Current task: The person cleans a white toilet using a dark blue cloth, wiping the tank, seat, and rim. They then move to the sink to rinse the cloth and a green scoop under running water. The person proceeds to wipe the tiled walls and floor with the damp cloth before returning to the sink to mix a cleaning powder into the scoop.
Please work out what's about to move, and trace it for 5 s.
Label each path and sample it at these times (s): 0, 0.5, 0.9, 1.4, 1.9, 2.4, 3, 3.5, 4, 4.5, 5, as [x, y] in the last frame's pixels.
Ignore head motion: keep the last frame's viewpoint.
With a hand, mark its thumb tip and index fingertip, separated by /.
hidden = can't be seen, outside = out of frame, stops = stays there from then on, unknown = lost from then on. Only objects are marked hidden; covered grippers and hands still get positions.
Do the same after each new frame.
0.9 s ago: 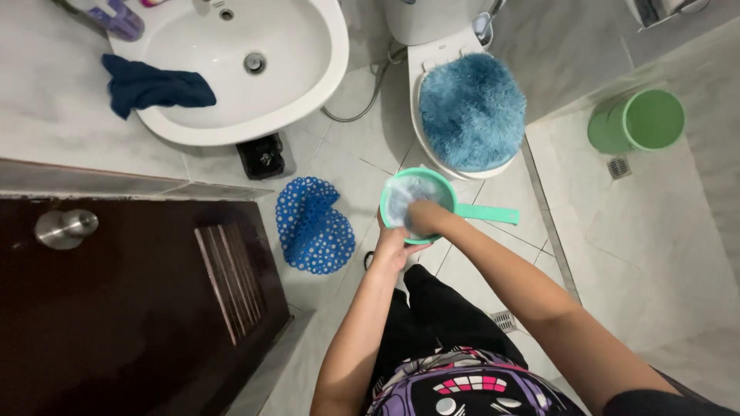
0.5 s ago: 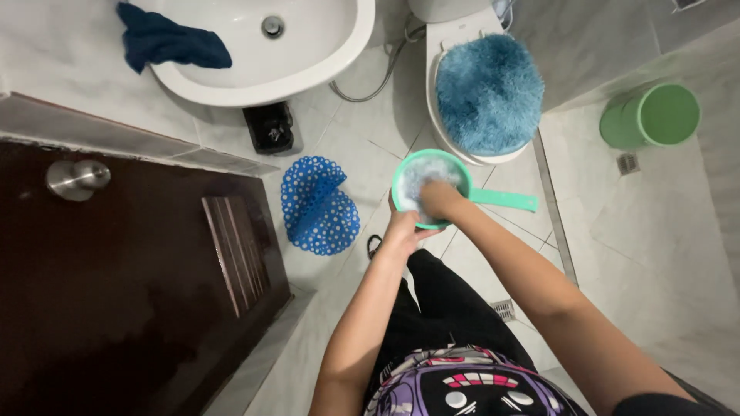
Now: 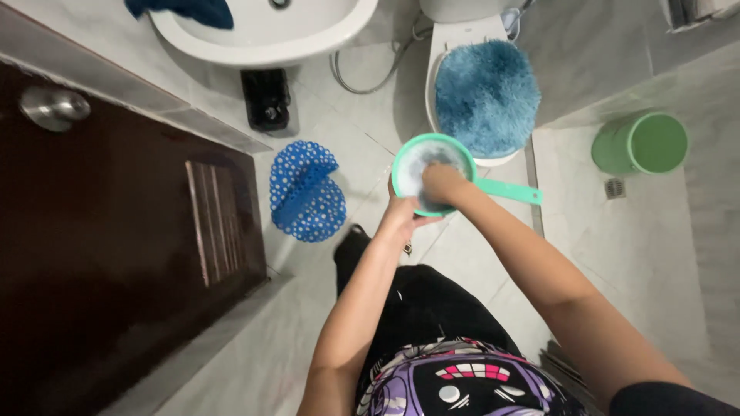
green plastic scoop: [434, 174] [433, 174] [432, 178] [431, 173] [426, 175] [416, 177] [412, 188] [406, 191] [424, 193] [429, 207] [450, 220]
left hand: [419, 201]/[396, 169] [419, 201]/[402, 174] [417, 206]/[393, 175] [416, 205]/[392, 173] [414, 208]/[393, 179] [405, 204]/[379, 177] [403, 213]/[376, 184] [402, 211]/[375, 184] [412, 217]/[386, 186] [423, 231]/[397, 212] [441, 242]/[416, 223]
right hand: [427, 193]/[431, 184] [432, 186]/[433, 185] [425, 190]/[426, 184] [421, 189]/[416, 179] [406, 178]/[411, 189] [426, 141]/[410, 144] [424, 159]/[418, 164] [396, 129]/[381, 130] [430, 176]/[428, 180] [436, 129]/[418, 134] [449, 209]/[446, 214]

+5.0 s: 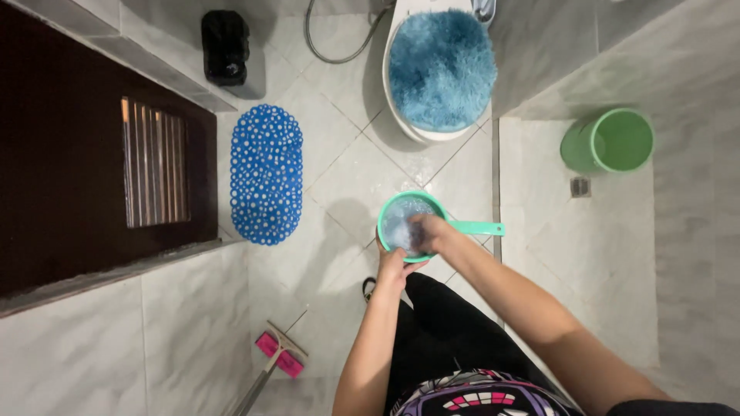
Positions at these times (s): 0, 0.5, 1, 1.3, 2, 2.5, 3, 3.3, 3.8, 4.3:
green plastic scoop: [413, 226] [427, 214] [447, 221] [452, 216] [407, 210] [382, 222] [327, 203] [287, 190] [178, 143] outside
left hand: [404, 249]/[379, 230] [419, 240]/[393, 216] [435, 244]/[412, 215] [443, 240]/[419, 209] [400, 239]/[371, 215] [374, 252]/[348, 225] [292, 241]/[279, 227] [235, 250]/[236, 238] [121, 221]/[139, 214] outside
right hand: [413, 215]/[411, 220] [471, 141]/[453, 141] [448, 204]/[444, 209] [463, 184]/[453, 187] [462, 152]/[458, 148] [403, 206]/[413, 207] [360, 203]/[364, 180] [326, 192]/[332, 171] [213, 133]/[217, 114] outside

